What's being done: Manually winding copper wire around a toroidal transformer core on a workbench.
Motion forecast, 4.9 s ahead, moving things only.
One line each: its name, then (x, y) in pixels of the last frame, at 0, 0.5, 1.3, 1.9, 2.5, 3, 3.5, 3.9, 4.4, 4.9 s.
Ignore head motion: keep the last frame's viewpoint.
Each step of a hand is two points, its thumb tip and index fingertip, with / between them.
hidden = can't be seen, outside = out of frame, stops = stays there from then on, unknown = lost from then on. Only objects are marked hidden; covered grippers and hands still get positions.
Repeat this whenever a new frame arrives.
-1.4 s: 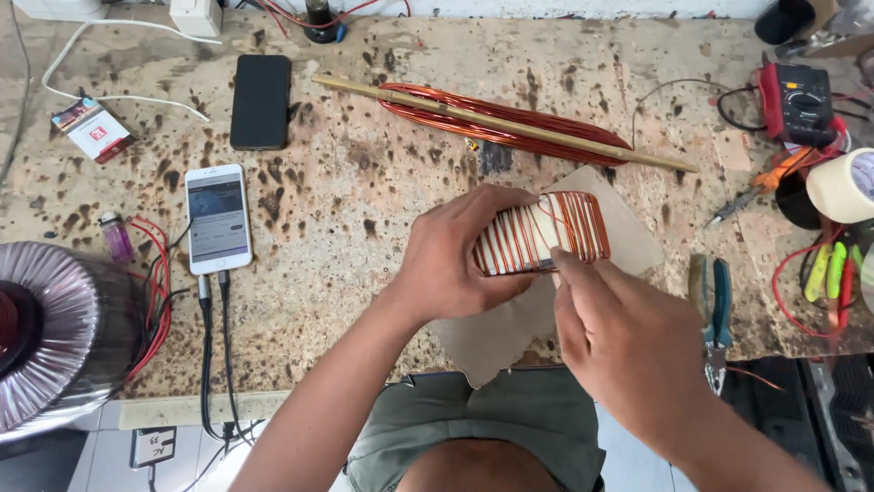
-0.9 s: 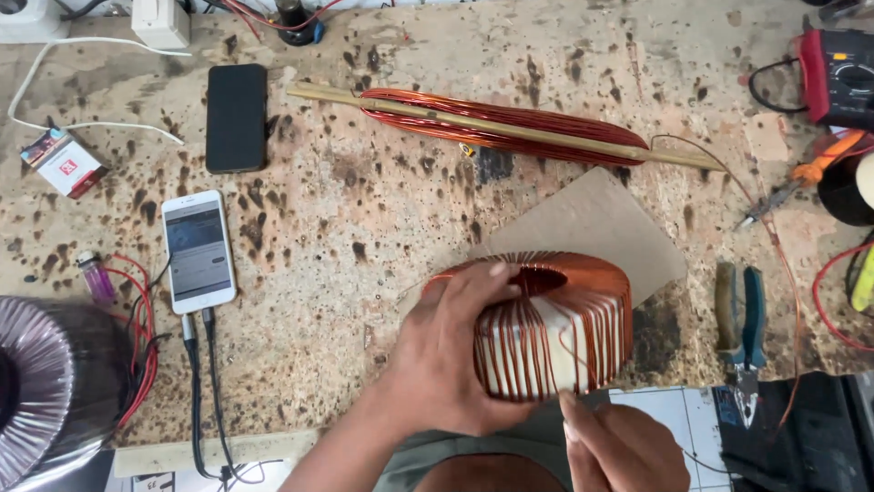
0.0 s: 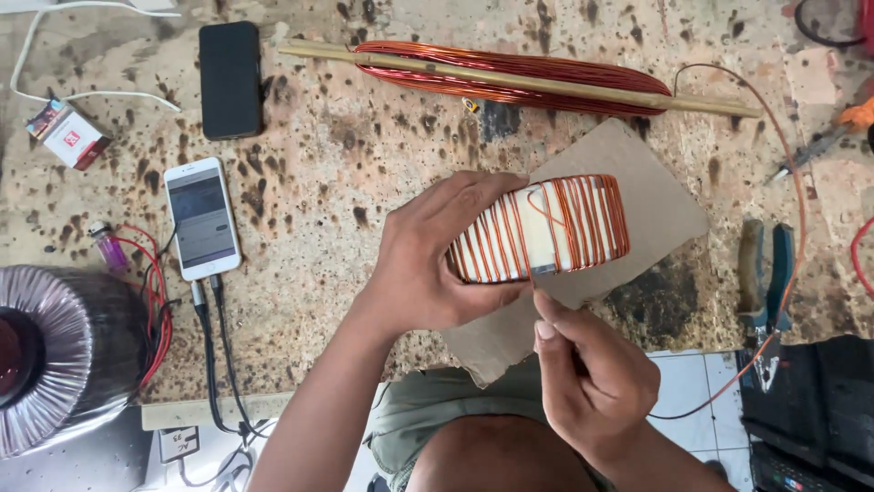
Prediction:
toroidal core wound with copper wire: (537, 230) (549, 229) (563, 233) (523, 208) (523, 219) stops
pliers with teal and olive handles: (765, 301) (765, 301) (765, 301) (765, 301) (765, 301) (772, 290) (716, 194) (621, 30) (561, 86) (619, 150)
left hand: (528, 276)/(518, 182) (549, 286)/(542, 185) (544, 265)/(531, 181) (523, 334)/(512, 319) (540, 262)/(544, 303) (540, 265)/(518, 308) stops
right hand: (550, 329)/(546, 300) (544, 295)/(541, 285) (545, 287)/(536, 269) (525, 251)/(503, 288) (538, 337)/(544, 305) (761, 328)/(798, 288) unknown

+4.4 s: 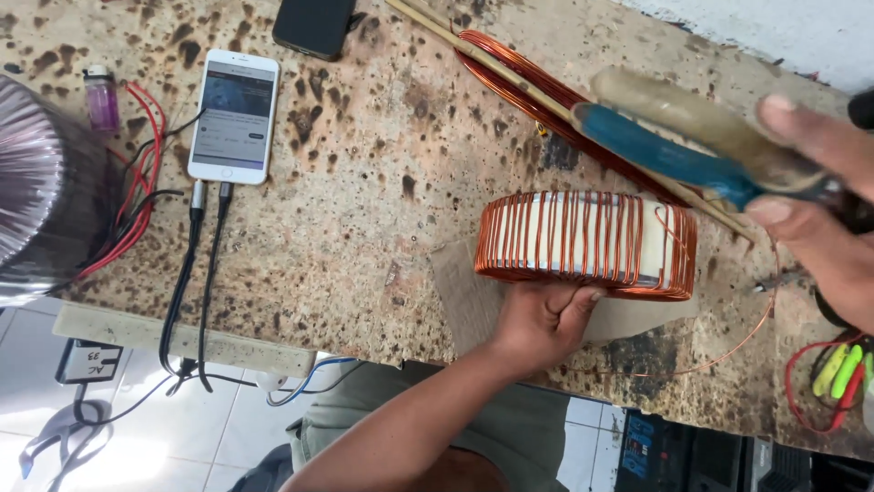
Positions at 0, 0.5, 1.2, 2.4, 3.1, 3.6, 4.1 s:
toroidal core wound with copper wire: (586, 245) (585, 248) (581, 247) (585, 245) (586, 243) (596, 251) (595, 263)
pliers with teal and olive handles: (717, 144) (727, 218) (734, 232) (498, 174) (853, 198) (726, 419) (723, 412)
left hand: (593, 295)/(557, 329) (588, 294)/(553, 331) (573, 291)/(546, 322) (590, 290)/(570, 318) (588, 294)/(581, 313) (577, 293)/(547, 333) (581, 311)/(565, 350)
right hand: (752, 213)/(762, 131) (784, 270)/(770, 209) (751, 290)/(758, 237) (572, 201)/(487, 136) (852, 351)/(860, 291) (728, 440)/(729, 430) (774, 460)/(831, 466)

